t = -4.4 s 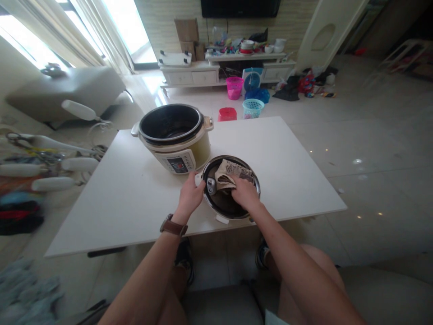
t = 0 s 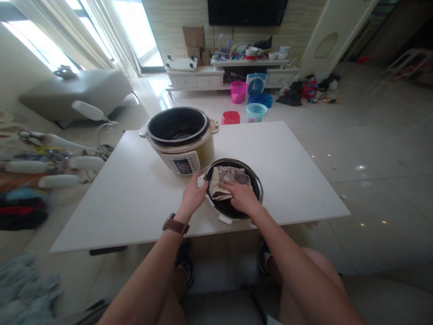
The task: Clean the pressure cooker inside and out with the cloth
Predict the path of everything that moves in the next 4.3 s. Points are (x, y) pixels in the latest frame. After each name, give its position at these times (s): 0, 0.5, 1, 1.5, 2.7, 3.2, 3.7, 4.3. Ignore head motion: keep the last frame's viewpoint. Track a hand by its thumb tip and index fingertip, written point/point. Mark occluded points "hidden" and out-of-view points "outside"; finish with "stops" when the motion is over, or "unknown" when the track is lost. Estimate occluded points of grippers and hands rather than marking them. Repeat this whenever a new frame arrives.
left hand: (207, 181)/(205, 176) (209, 189)/(204, 178) stops

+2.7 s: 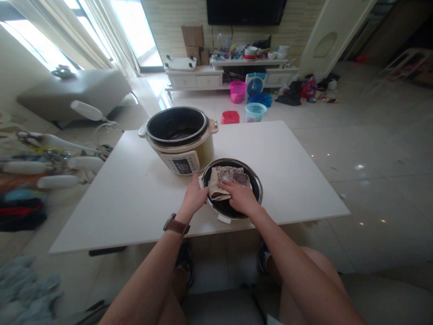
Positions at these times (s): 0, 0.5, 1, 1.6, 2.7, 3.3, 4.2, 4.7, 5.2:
right hand: (232, 197)/(217, 185) (232, 197)/(217, 185) (232, 197)/(217, 184) (232, 197)/(216, 184) (232, 197)/(216, 184) (232, 197)/(216, 184) (234, 194)/(221, 182) (230, 194)/(216, 184) (236, 192)/(229, 182)

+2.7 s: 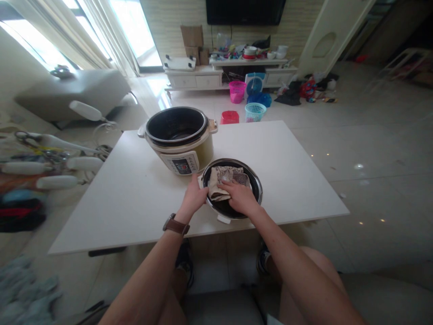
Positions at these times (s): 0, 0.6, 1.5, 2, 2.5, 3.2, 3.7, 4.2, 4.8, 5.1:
right hand: (232, 197)/(216, 184) (232, 197)/(216, 184) (234, 195)/(221, 182) (230, 194)/(215, 184) (236, 192)/(228, 182) (235, 180)/(230, 174) (234, 196)/(223, 178) (232, 198)/(214, 188) (234, 194)/(220, 179) (234, 195)/(226, 187)

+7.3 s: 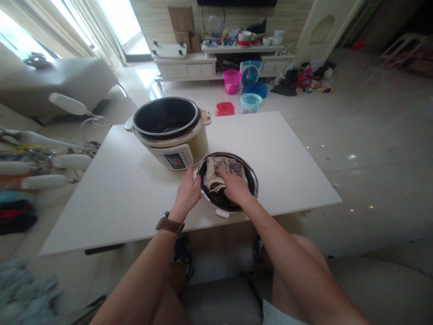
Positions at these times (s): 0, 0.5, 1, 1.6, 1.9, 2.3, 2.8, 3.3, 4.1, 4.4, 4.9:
right hand: (228, 187)/(217, 170) (230, 188)/(219, 171) (233, 188)/(229, 180) (230, 185)/(217, 173) (230, 190)/(225, 184) (226, 179)/(219, 177) (231, 188)/(218, 175) (233, 188)/(222, 179) (224, 191)/(211, 180) (230, 186)/(219, 175) (229, 187)/(220, 181)

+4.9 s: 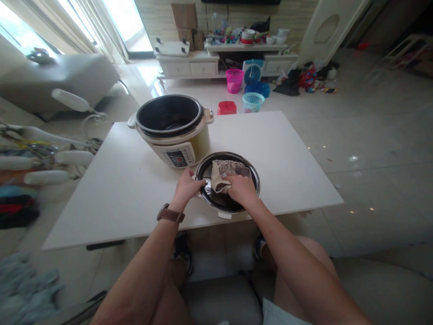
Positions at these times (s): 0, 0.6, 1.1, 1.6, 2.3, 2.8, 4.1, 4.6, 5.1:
beige printed cloth: (228, 174) (227, 175) (229, 174) (229, 174) (229, 174) (234, 170) (232, 167) (232, 175) (282, 192)
left hand: (204, 181)/(196, 176) (208, 189)/(197, 174) (205, 180)/(204, 175) (206, 178)/(205, 175) (205, 178)/(205, 174) (200, 177)/(199, 176) (214, 176)/(216, 168) (232, 180)/(236, 181) (254, 261)/(266, 256)
right hand: (230, 186)/(222, 179) (229, 186)/(220, 180) (229, 185)/(222, 179) (230, 185)/(222, 179) (231, 186)/(222, 179) (235, 171)/(231, 167) (233, 168)/(234, 162) (235, 172)/(233, 169) (289, 185)/(276, 181)

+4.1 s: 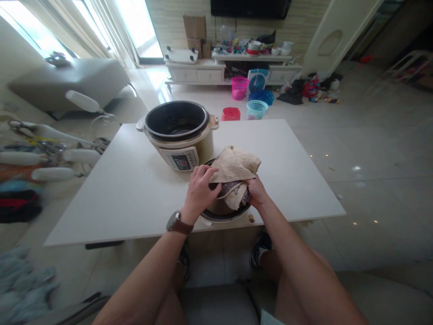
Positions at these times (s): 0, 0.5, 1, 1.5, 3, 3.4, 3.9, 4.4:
beige printed cloth: (235, 173) (234, 181) (284, 201) (316, 220) (279, 162) (286, 162) (281, 173) (263, 167)
left hand: (217, 181)/(219, 173) (234, 186)/(238, 188) (255, 270)/(267, 265) (183, 296)/(187, 268) (188, 175)/(188, 171) (188, 181)/(187, 184) (198, 184)/(193, 183) (193, 192)/(192, 185)
right hand: (236, 174)/(236, 168) (238, 178)/(235, 175) (291, 194)/(279, 190) (334, 218)/(318, 203) (287, 161)/(279, 153) (292, 159)/(285, 153) (280, 170)/(283, 168) (258, 172)/(260, 170)

